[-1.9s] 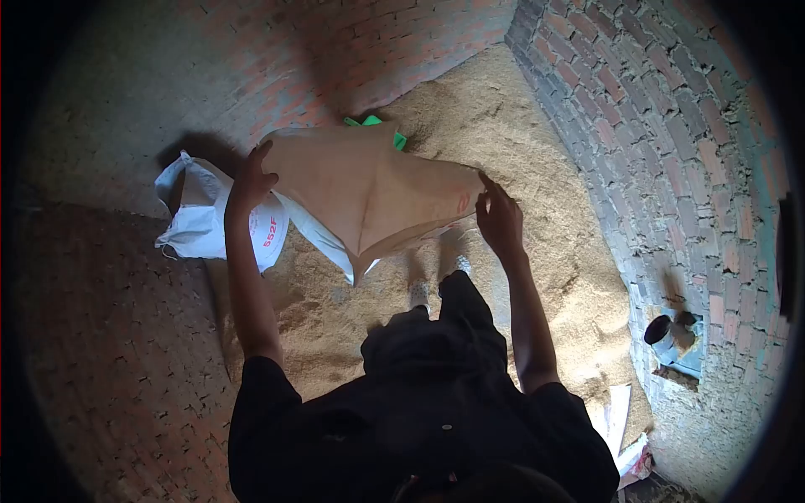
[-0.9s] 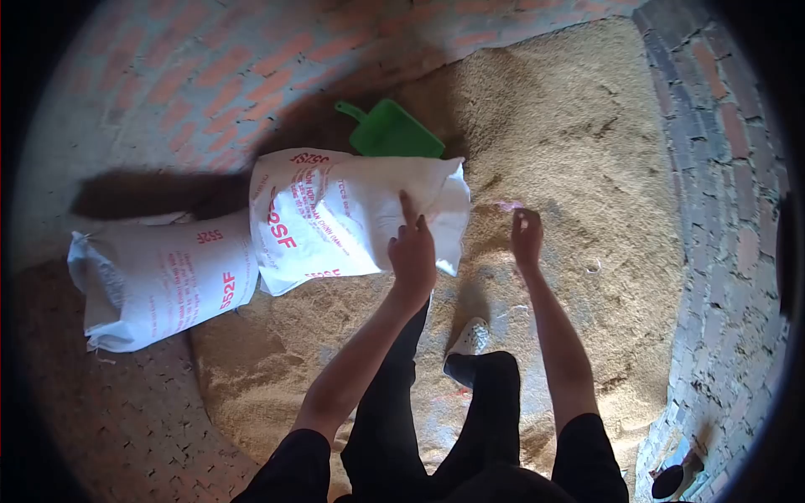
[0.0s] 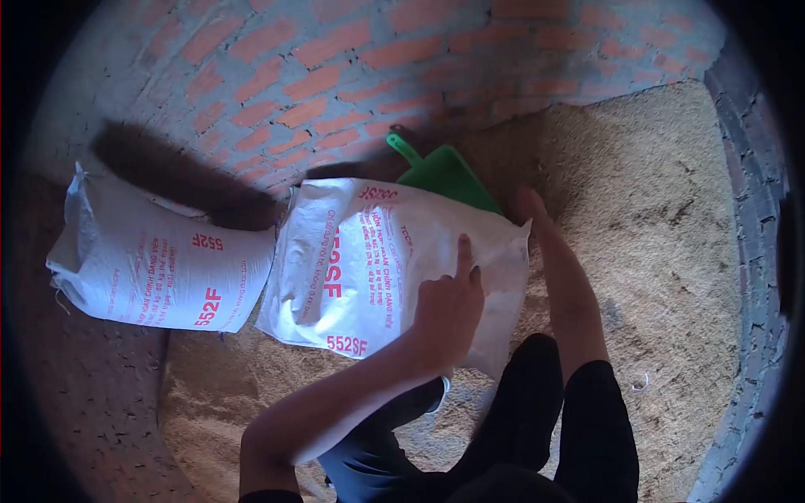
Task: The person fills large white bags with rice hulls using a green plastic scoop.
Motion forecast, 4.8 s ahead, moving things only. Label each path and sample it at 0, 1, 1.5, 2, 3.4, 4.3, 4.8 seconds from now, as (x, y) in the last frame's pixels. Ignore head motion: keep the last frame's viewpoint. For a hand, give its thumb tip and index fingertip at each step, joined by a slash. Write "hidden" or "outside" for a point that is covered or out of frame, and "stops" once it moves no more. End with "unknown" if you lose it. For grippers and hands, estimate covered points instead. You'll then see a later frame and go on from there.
white woven sack with red 552SF print: (390, 270) (417, 296) (477, 304) (494, 312) (463, 317) (470, 316) (483, 319)
green plastic scoop: (447, 176) (610, 244) (624, 392) (614, 391) (644, 360) stops
pink plastic string: (564, 301) (564, 301) (564, 301) (564, 301) (564, 301) (565, 339) (558, 450)
left hand: (455, 304)/(466, 270) (436, 288)/(446, 259) (463, 279)/(472, 239) (485, 293)/(484, 251) (444, 280)/(411, 227) (447, 287)/(428, 239) (455, 288)/(454, 239)
right hand: (513, 192)/(513, 190) (604, 294)/(624, 280) (558, 414)/(577, 402) (609, 414)/(622, 415) (639, 369)/(643, 400) (550, 347)/(558, 336) (613, 415)/(589, 406)

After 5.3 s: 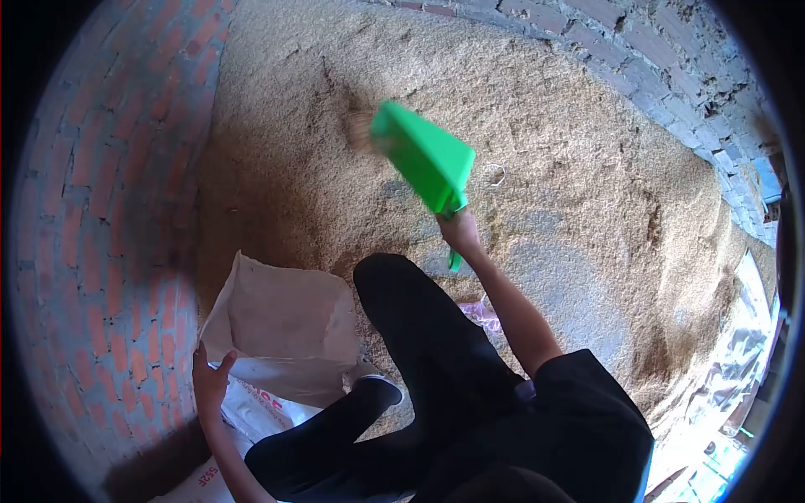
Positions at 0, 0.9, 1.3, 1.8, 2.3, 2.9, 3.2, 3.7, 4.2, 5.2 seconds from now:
white woven sack with red 552SF print: (279, 342) (281, 338) (282, 340) (273, 341) (265, 350) (243, 381) (248, 387) (243, 393) (241, 387) (277, 330)
green plastic scoop: (425, 158) (643, 235) (607, 209) (527, 148) (477, 145) (266, 214) (257, 239) (272, 219) (283, 311) (632, 210)
left hand: (233, 354)/(209, 346) (227, 371)/(206, 344) (227, 365)/(207, 335) (222, 326)/(205, 312) (208, 337)/(195, 323) (166, 402)/(157, 398) (176, 416)/(163, 411) (172, 422)/(162, 421) (174, 415)/(163, 408) (229, 330)/(207, 309)
right hand: (438, 218)/(451, 194) (622, 239)/(623, 244) (582, 212)/(584, 215) (523, 206)/(528, 212) (498, 204)/(506, 205) (324, 226)/(306, 191) (313, 241)/(286, 210) (325, 240)/(309, 208) (332, 297)/(305, 275) (611, 233)/(612, 234)

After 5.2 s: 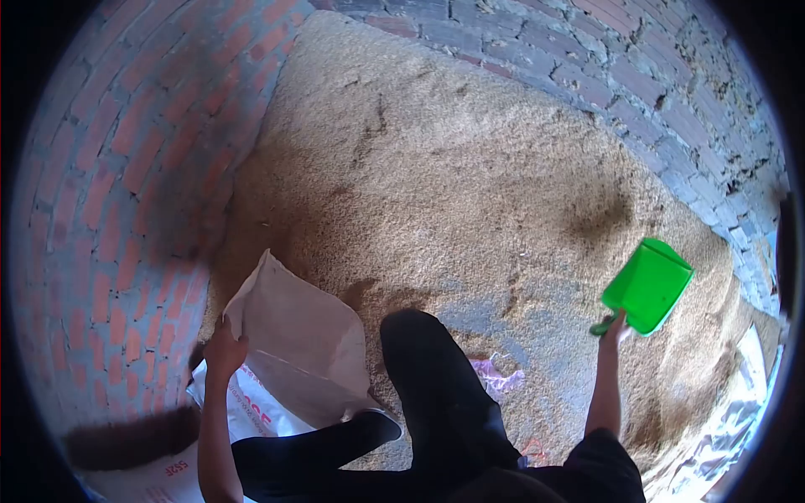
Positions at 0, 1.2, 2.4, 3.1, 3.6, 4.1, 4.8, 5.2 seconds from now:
white woven sack with red 552SF print: (289, 352) (264, 368) (300, 349) (303, 349) (302, 350) (302, 349) (291, 356) (276, 373)
green plastic scoop: (646, 287) (428, 226) (655, 305) (659, 306) (640, 325) (617, 289) (513, 239) (509, 250)
left hand: (241, 340)/(223, 315) (269, 332)/(252, 296) (268, 335)/(260, 295) (267, 339)/(260, 298) (266, 337)/(259, 295) (269, 332)/(262, 290) (273, 334)/(261, 291) (275, 335)/(257, 290)
right hand: (623, 307)/(624, 308) (440, 272)/(441, 272) (631, 311)/(636, 320) (630, 320)/(647, 333) (616, 327)/(613, 333) (592, 295)/(593, 299) (493, 261)/(493, 262) (501, 273)/(501, 274)

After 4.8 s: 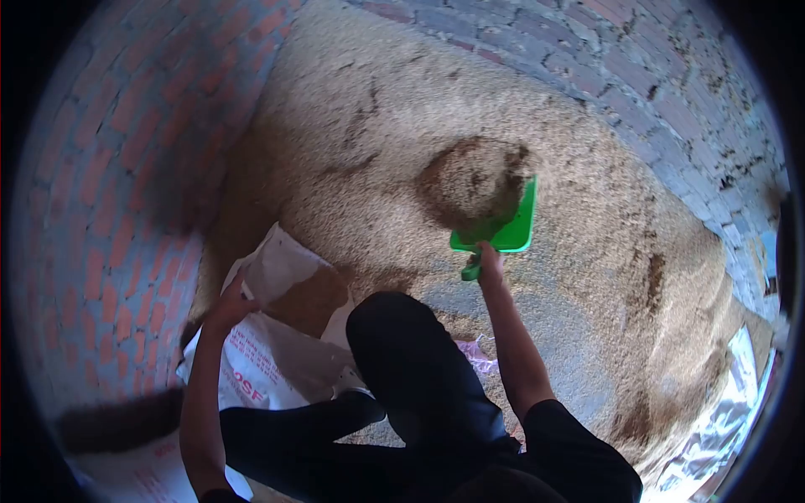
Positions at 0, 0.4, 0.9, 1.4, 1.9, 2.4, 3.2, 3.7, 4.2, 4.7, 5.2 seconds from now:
white woven sack with red 552SF print: (277, 329) (260, 345) (262, 344) (265, 338) (287, 329) (284, 327) (282, 332) (272, 339) (269, 342) (267, 336) (262, 336)
green plastic scoop: (501, 220) (496, 230) (382, 239) (438, 226) (645, 304) (637, 291) (477, 203) (388, 251) (538, 225) (576, 227) (411, 212)
left hand: (259, 306)/(249, 264) (261, 306)/(245, 263) (269, 291)/(257, 254) (270, 289)/(253, 251) (260, 290)/(253, 256) (257, 292)/(245, 257) (278, 285)/(272, 248) (285, 288)/(277, 256) (283, 292)/(268, 255) (280, 288)/(261, 254) (277, 282)/(258, 252)
right hand: (480, 241)/(481, 243) (488, 253)/(488, 255) (410, 289)/(409, 275) (453, 281)/(454, 281) (622, 317)/(622, 318) (612, 296)/(613, 297) (462, 240)/(465, 246) (420, 295)/(424, 290) (523, 276)/(525, 270) (545, 242)/(573, 252) (414, 259)/(424, 258)

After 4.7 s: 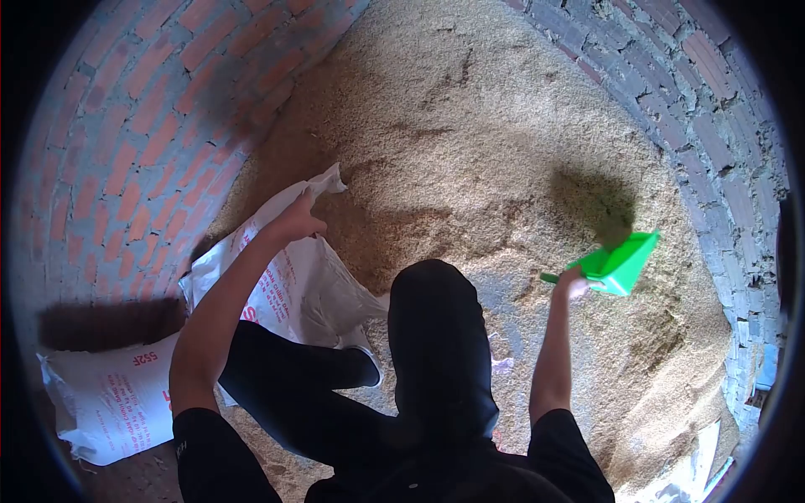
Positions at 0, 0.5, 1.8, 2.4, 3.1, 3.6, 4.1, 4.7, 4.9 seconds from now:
white woven sack with red 552SF print: (292, 274) (286, 273) (286, 282) (292, 280) (288, 283) (288, 283) (280, 289) (286, 284) (289, 283)
green plastic scoop: (616, 264) (471, 193) (651, 351) (572, 219) (439, 209) (396, 224) (653, 207) (508, 168) (466, 202)
left hand: (321, 229)/(309, 188) (319, 222)/(306, 185) (300, 242)/(296, 199) (303, 241)/(303, 194) (308, 235)/(300, 195) (307, 237)/(302, 193) (294, 251)/(284, 203) (304, 244)/(295, 197) (311, 239)/(302, 193)
right hand: (584, 267)/(605, 286) (460, 240)/(468, 241) (631, 334)/(633, 349) (538, 241)/(538, 244) (430, 260)/(444, 242) (419, 274)/(434, 242) (617, 224)/(612, 232) (493, 219)/(519, 204) (482, 256)/(498, 228)

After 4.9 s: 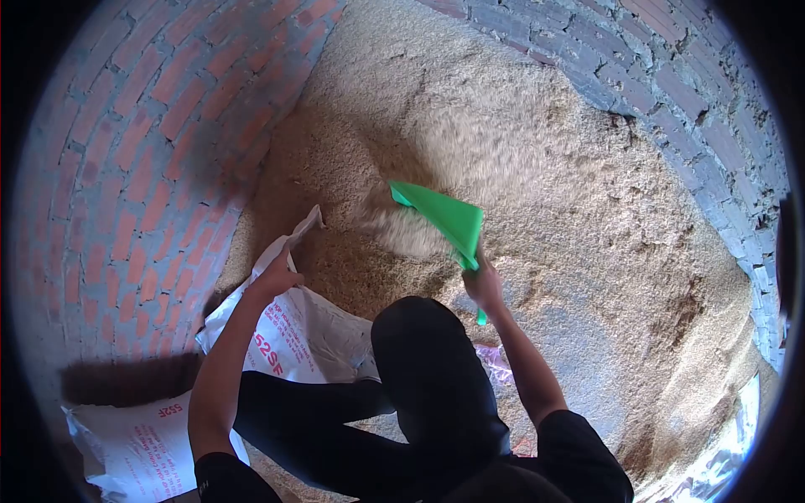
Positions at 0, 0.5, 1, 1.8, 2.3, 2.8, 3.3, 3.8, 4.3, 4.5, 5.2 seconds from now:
white woven sack with red 552SF print: (289, 324) (282, 324) (274, 324) (278, 332) (284, 328) (286, 324) (281, 322) (281, 330) stops
green plastic scoop: (445, 220) (649, 278) (481, 216) (420, 230) (659, 301) (541, 195) (421, 239) (363, 235) (523, 86) (469, 127) (369, 252)
left hand: (303, 281)/(289, 239) (301, 278)/(288, 241) (301, 277)/(285, 241) (297, 286)/(277, 253) (300, 289)/(285, 252) (306, 282)/(293, 244) (304, 277)/(291, 240) (297, 278)/(278, 243) (302, 287)/(284, 254) (303, 288)/(283, 254) (310, 274)/(287, 240)
right hand: (472, 269)/(482, 239) (615, 279)/(615, 292) (468, 264)/(474, 268) (431, 285)/(434, 275) (631, 300)/(640, 319) (516, 224)/(518, 230) (425, 280)/(432, 272) (382, 289)/(393, 280) (516, 138)/(526, 150) (470, 178)/(484, 181) (380, 312)/(386, 300)

